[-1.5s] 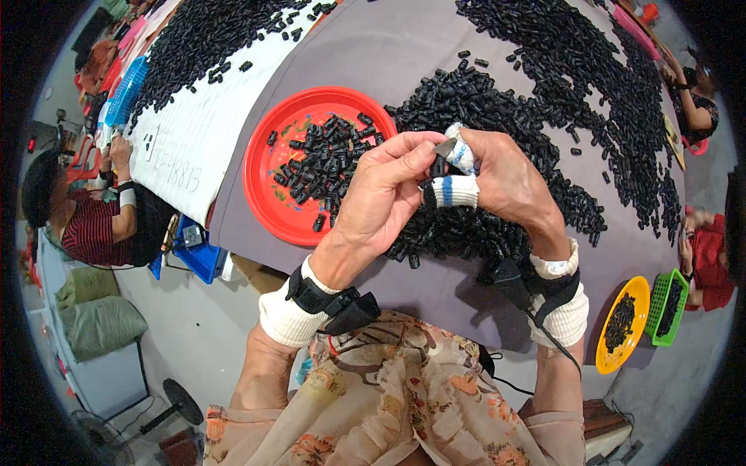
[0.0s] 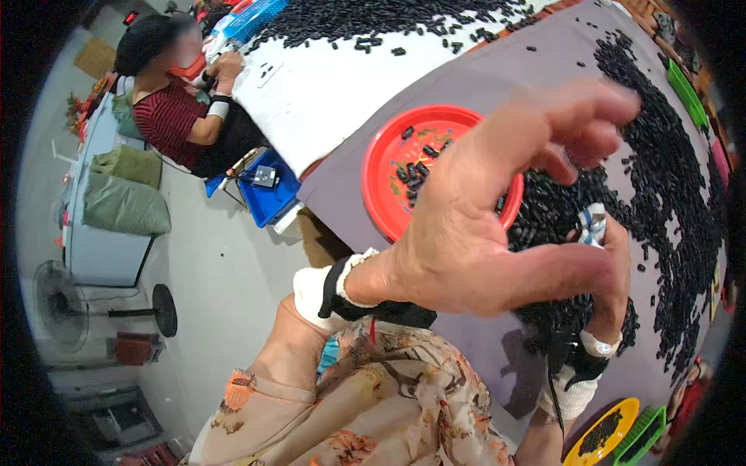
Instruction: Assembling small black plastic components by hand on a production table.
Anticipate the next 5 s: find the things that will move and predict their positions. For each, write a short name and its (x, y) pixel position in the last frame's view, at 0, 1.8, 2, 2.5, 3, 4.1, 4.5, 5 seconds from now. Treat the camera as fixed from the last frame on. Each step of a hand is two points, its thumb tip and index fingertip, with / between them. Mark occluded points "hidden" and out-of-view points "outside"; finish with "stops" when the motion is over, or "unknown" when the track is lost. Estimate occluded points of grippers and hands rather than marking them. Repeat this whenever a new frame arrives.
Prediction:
small knife with tape-wrapped handle: (592, 224) (577, 236) (580, 235) (572, 234) (570, 233) (627, 252) (629, 256) (628, 262)
right hand: (567, 234)/(582, 237) (559, 248)/(566, 249) (561, 247)/(569, 252) (555, 246)/(566, 252) (552, 245)/(560, 253) (608, 260)/(607, 261) (619, 264)/(613, 256) (615, 271)/(612, 266)

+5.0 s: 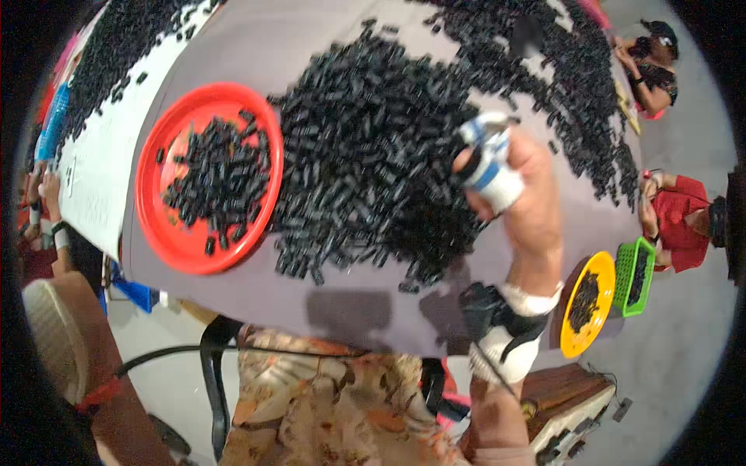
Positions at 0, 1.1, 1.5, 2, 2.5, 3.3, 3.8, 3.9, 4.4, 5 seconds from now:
small knife with tape-wrapped handle: (484, 128) (494, 132) (437, 115) (440, 108) (463, 131) (353, 138) (384, 143) (391, 141) (388, 126) (356, 146)
small black plastic component: hidden hidden hidden hidden hidden (302, 148) (330, 175) (335, 174) (327, 141) (318, 157)
right hand: (465, 153)/(460, 147) (495, 133)/(493, 129) (436, 129)/(432, 117) (440, 134)/(436, 129) (455, 150)/(447, 146) (316, 195)/(354, 158) (358, 175)/(349, 129) (364, 176)/(352, 132) (344, 169)/(364, 141) (320, 205)/(351, 156)

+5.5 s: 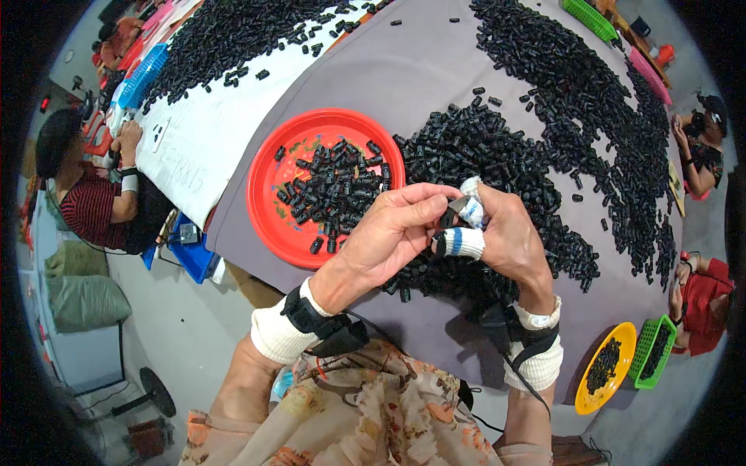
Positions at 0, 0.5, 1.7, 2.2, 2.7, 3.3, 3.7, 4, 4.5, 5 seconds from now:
small knife with tape-wrapped handle: (466, 207) (468, 216) (466, 221) (474, 213) (480, 212) (486, 212) (485, 216) (492, 220) (495, 224) (484, 218)
small black plastic component: (446, 217) (449, 227) (451, 228) (456, 223) (453, 214) (460, 217) (453, 217) (458, 222) (461, 227) (453, 223)
left hand: (435, 195)/(456, 192) (448, 202)/(466, 202) (445, 206)/(463, 203) (445, 206)/(463, 201) (441, 203)/(459, 199) (446, 204)/(463, 199) (439, 207)/(454, 200) (442, 212)/(458, 209) (445, 222)/(453, 229) (445, 215)/(457, 208)
right hand: (439, 237)/(462, 215) (440, 236)/(470, 226) (439, 245)/(469, 225) (445, 248)/(473, 225) (450, 244)/(476, 221) (452, 233)/(467, 194) (447, 239)/(461, 199) (451, 239)/(465, 200) stops

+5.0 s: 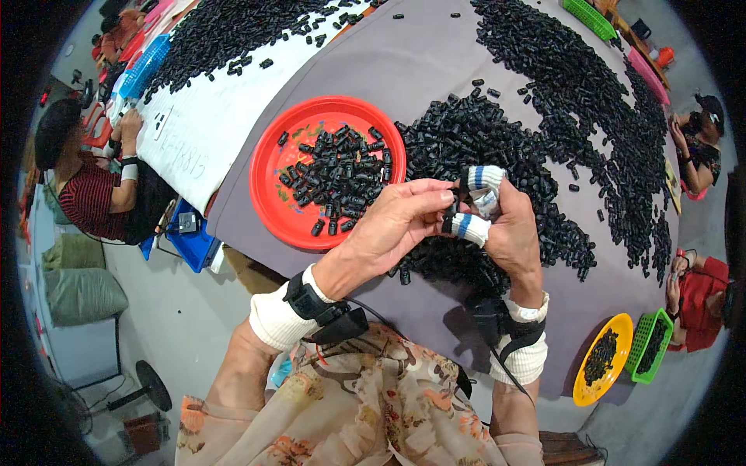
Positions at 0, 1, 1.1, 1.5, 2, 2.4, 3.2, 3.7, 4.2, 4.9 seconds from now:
small knife with tape-wrapped handle: (483, 198) (463, 198) (462, 199) (462, 208) (472, 201) (467, 201) (474, 200) (474, 203) (498, 203) (493, 207)
small black plastic component: (452, 203) (448, 207) (447, 208) (449, 215) (454, 210) (452, 209) (459, 207) (461, 209) (460, 203) (471, 212)
left hand: (445, 195)/(456, 189) (436, 194)/(452, 182) (436, 195)/(453, 183) (446, 198)/(458, 187) (443, 195)/(459, 189) (443, 196)/(458, 187) (449, 193)/(463, 186) (453, 195)/(467, 187) (449, 193)/(462, 185) (462, 202)/(465, 192)
right hand: (449, 220)/(464, 187) (436, 227)/(463, 210) (435, 228)/(463, 211) (439, 227)/(464, 215) (446, 231)/(464, 216) (443, 231)/(463, 214) (446, 225)/(470, 213) (446, 225)/(472, 214) (460, 224)/(479, 193) (460, 223)/(475, 194)

